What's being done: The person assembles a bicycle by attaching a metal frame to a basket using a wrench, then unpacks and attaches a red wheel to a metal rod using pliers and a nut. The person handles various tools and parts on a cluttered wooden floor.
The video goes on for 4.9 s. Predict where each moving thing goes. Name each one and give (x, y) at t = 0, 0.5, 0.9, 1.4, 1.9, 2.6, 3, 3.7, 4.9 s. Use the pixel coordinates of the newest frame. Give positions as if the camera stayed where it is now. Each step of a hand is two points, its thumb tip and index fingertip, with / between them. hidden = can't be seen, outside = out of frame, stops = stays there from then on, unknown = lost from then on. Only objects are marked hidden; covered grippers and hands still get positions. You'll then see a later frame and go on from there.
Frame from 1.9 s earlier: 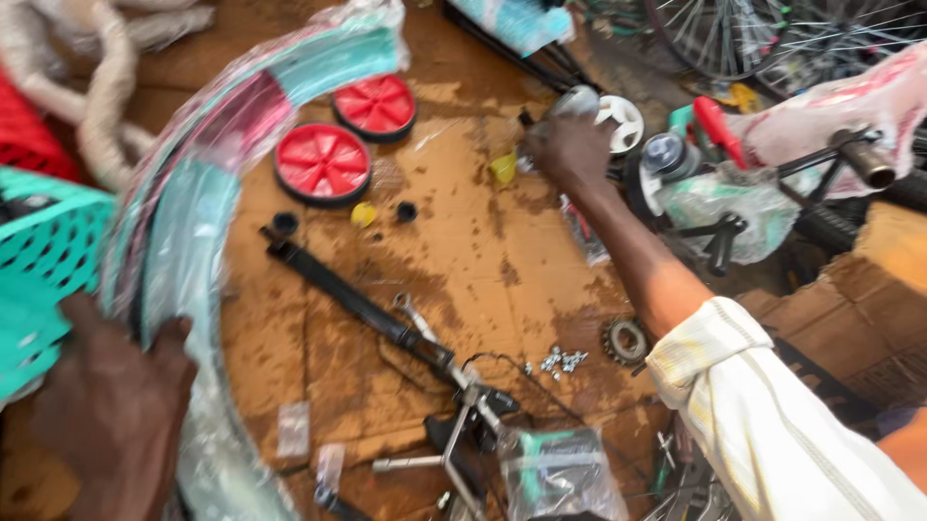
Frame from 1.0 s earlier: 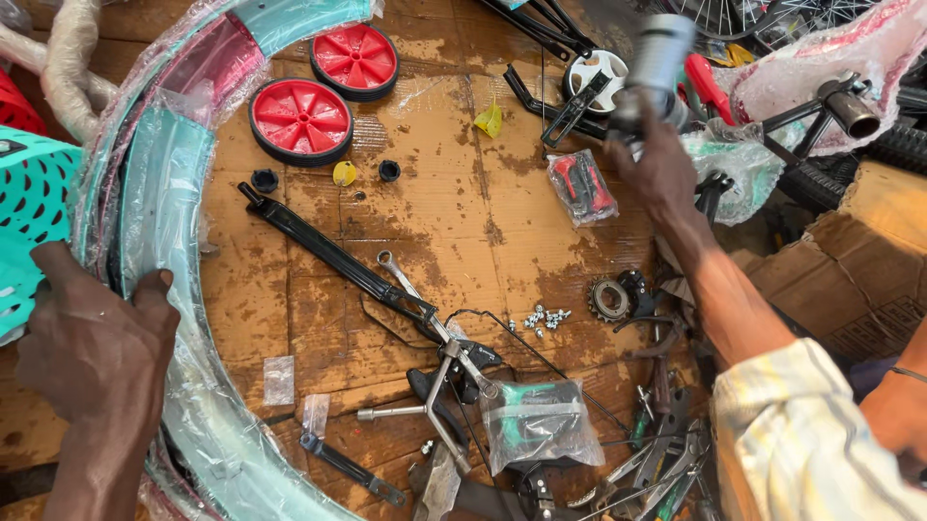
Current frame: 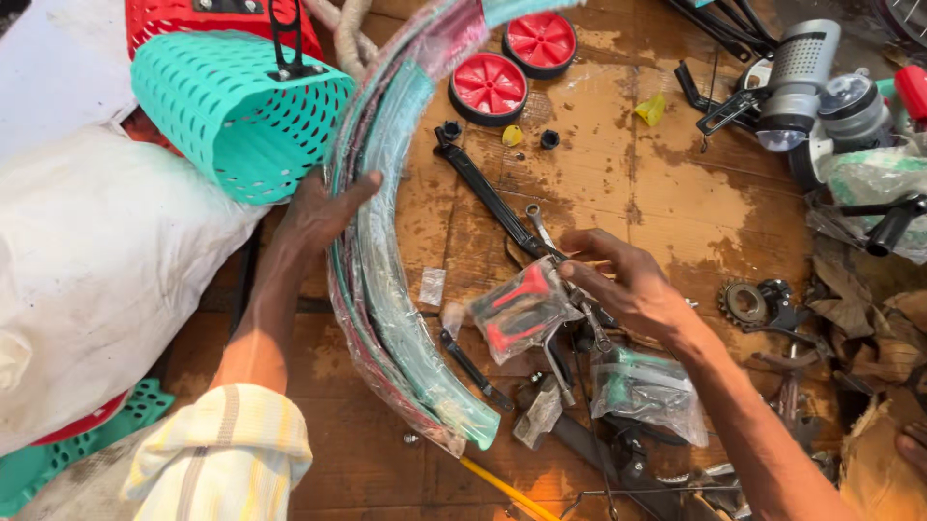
bundle of plastic-wrapped mudguards: (369, 232) (338, 256) (325, 194) (355, 206) (355, 192) (363, 227) (346, 216) (351, 212) (342, 215)
bag of red and black grips: (521, 308) (435, 314) stops
red training wheel: (540, 42) (540, 42) (540, 42) (540, 42) (540, 42) (554, 38) (484, 59) (486, 52) (449, 154)
red training wheel: (488, 88) (488, 88) (488, 88) (488, 88) (488, 88) (488, 88) (488, 88) (488, 88) (437, 190)
bent black metal bracket: (485, 192) (475, 181) (439, 248) stops
left hand: (384, 189)/(341, 155) (347, 221)/(346, 195) (334, 195)/(320, 161) (360, 227)/(341, 215) (350, 243)/(345, 239) (351, 243)/(348, 239) (340, 245)/(333, 241) (344, 243)/(342, 236) (338, 239)/(337, 231)
right hand: (566, 273)/(567, 243) (497, 229)/(503, 215) (497, 248)/(496, 244) (543, 146)/(554, 130) (451, 133)/(449, 121) (564, 68)/(569, 62) (495, 121)/(485, 88) (509, 55)/(529, 85) (478, 171)/(492, 150)

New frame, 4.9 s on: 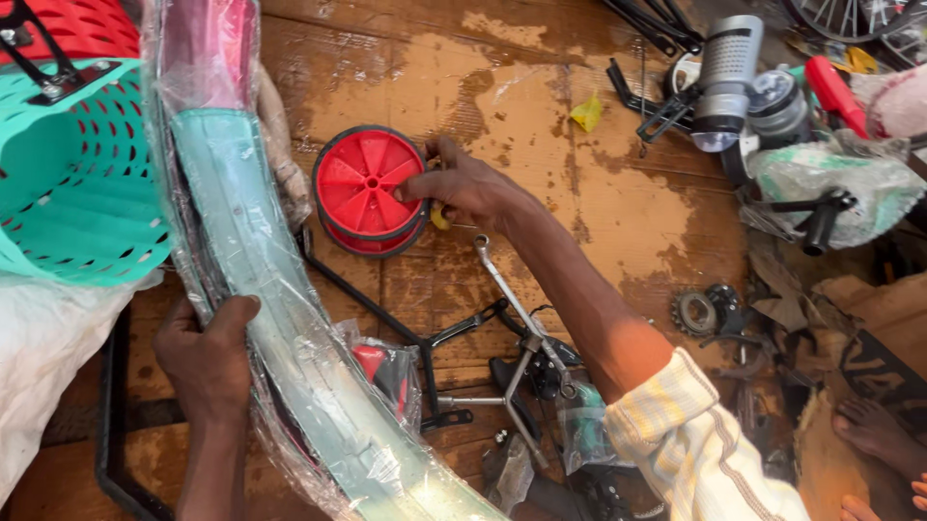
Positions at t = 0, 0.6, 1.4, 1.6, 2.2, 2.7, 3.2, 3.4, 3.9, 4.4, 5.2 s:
bundle of plastic-wrapped mudguards: (246, 268) (236, 263) (240, 268) (243, 264) (181, 322) (184, 275) (186, 270) (191, 271) (182, 275) (189, 276) (217, 373)
red training wheel: (371, 182) (720, 206) (714, 206) (732, 216) stops
red training wheel: (362, 224) (681, 217) (678, 214) (689, 214) stops
bent black metal bracket: (374, 307) (374, 307) (374, 307) (374, 307) (374, 307) (478, 305) (792, 242) (787, 250) stops
left hand: (244, 299)/(243, 288) (228, 292)/(222, 288) (231, 284)/(227, 264) (241, 281)/(230, 254) (142, 331)/(157, 323) (197, 336)/(185, 308) (216, 325)/(161, 321) (212, 310)/(206, 305) (201, 325)/(199, 323) (209, 330)/(207, 330) (216, 315)/(222, 321)
right hand: (408, 196)/(420, 167) (725, 221)/(728, 221) (687, 210)/(719, 192) (638, 243)/(650, 225) (418, 345)/(422, 321) (505, 328)/(497, 323) (795, 256)/(788, 244) (817, 254)/(811, 248) (862, 330)/(852, 335) (719, 279)/(739, 276) (729, 289)/(727, 287)

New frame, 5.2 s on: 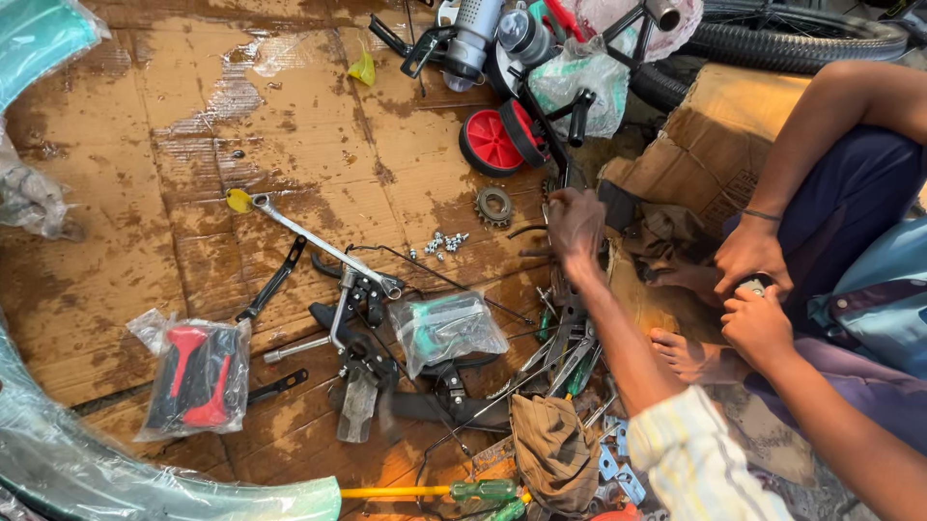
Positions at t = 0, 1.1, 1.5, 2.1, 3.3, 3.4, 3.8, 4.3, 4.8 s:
bundle of plastic-wrapped mudguards: (51, 434) outside outside outside outside outside outside stops
bag of teal and black grips: (446, 330) (446, 330) (446, 330) (446, 330) (446, 330) (446, 330) (446, 330) (477, 329) (204, 233)
bunch of black wire stays: (413, 263) (413, 263) (413, 263) (424, 251) (471, 366) (470, 390) (472, 390) (502, 380) (378, 244)
toothed freewheel sprocket: (492, 205) (493, 197) (507, 199) (534, 201) stops
left hand: (26, 372)/(45, 381) outside (1, 384)/outside (15, 390)/(34, 399) outside outside (420, 375)/(426, 320) (470, 332)/(472, 320) (317, 282)/(315, 271)
right hand: (544, 197)/(546, 197) (485, 223)/(505, 208) (505, 199)/(510, 191) (473, 258)/(465, 254) (473, 380)/(460, 336) (476, 399)/(475, 394) (494, 402)/(493, 397) (518, 394)/(499, 375) (459, 290)/(441, 284)

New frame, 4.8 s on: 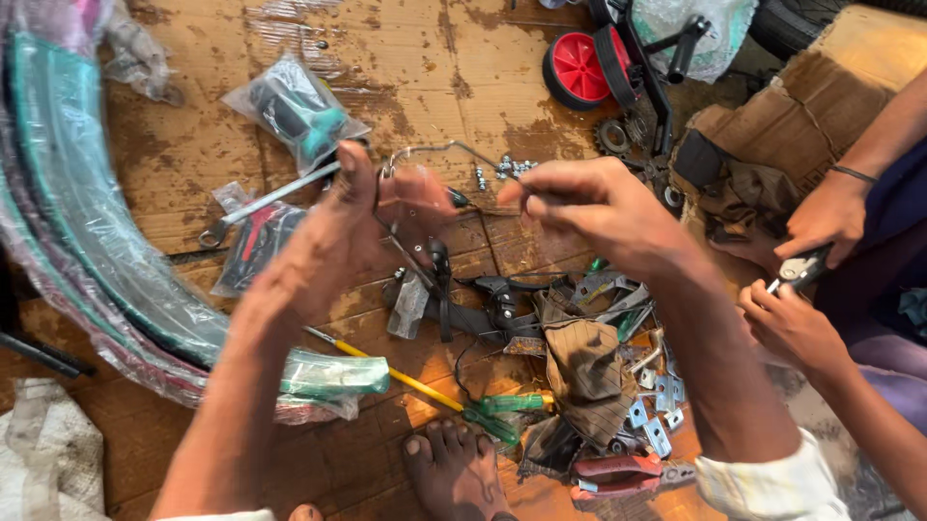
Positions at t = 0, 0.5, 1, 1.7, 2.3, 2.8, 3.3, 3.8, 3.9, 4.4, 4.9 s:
bunch of black wire stays: (449, 152) (238, 178) (172, 171) (228, 202) (241, 45) (169, 38) (183, 93) (55, 136) (27, 128) (224, 27) (484, 44)
brown rag: (584, 373) (584, 373) (584, 373) (509, 348) (466, 265) (355, 265) (455, 299) (597, 280) (670, 285) (601, 355) (601, 355)
left hand: (388, 176)/(385, 170) (161, 66)/(219, 78) (66, 39)/(155, 66) (219, 80)/(281, 90) outside outside outside outside outside outside (450, 169)/(452, 161)
right hand: (524, 209)/(505, 203) (533, 329)/(535, 286) (553, 368)/(555, 342) (558, 309)/(497, 279) outside (404, 275)/(395, 233) (456, 247)/(433, 207) (713, 269)/(667, 235) (779, 293)/(736, 250) (600, 288)/(583, 252) (476, 76)/(458, 63)

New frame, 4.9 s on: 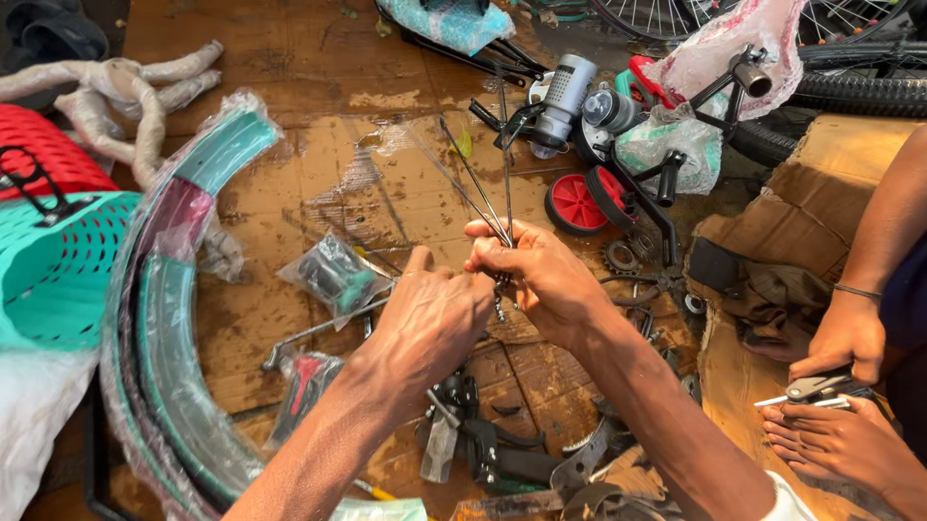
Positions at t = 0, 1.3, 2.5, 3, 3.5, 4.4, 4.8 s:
bundle of plastic-wrapped mudguards: (152, 326) (164, 321) (171, 397) (175, 387) (178, 390) (185, 397) (210, 399)
bent black metal bracket: (647, 205) (647, 205) (499, 277) (335, 348) stops
bunch of black wire stays: (485, 210) (442, 163) stops
brown rag: (630, 492) (630, 492) (630, 492) (648, 485) outside hidden hidden
left hand: (470, 309)/(470, 301) (172, 356)/(173, 354) (150, 366)/(154, 370) (141, 364)/(144, 369) unknown
right hand: (480, 236)/(466, 225) (532, 348)/(531, 335) (542, 344)/(542, 329) (601, 468)/(619, 414) outside (467, 440)/(461, 413) (334, 476)/(333, 454)

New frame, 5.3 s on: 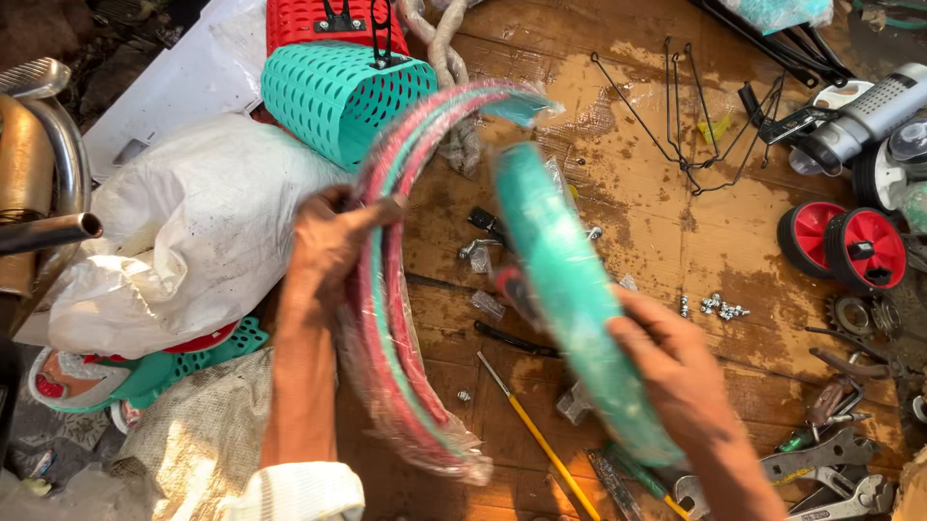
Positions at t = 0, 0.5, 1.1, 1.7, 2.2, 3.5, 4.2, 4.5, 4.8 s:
bundle of plastic-wrapped mudguards: (380, 275) (387, 233) stops
bent black metal bracket: (485, 221) (485, 221) (485, 221) (539, 271) (664, 251) (646, 257) stops
bent black metal bracket: (333, 270) (333, 270) (309, 246) (313, 159) (583, 210) (440, 244) (427, 265) stops
short teal mudguard: (579, 297) (561, 268) (419, 343) stops
short red mudguard: (410, 318) (483, 241) stops
left hand: (397, 207)/(380, 195) (334, 140)/(304, 132) (312, 270)/(296, 247) (298, 254)/(284, 231) (536, 251)/(530, 235) (435, 266)/(438, 238) (524, 288)/(526, 252) (581, 341)/(571, 305) (517, 334)/(522, 300)
right hand: (611, 325)/(599, 293) (599, 291)/(586, 266) (530, 388)/(507, 356) (566, 307)/(576, 274) (693, 305)/(690, 283) (681, 366)/(675, 337) (555, 387)/(545, 377) (598, 345)/(603, 335) (641, 364)/(658, 357)

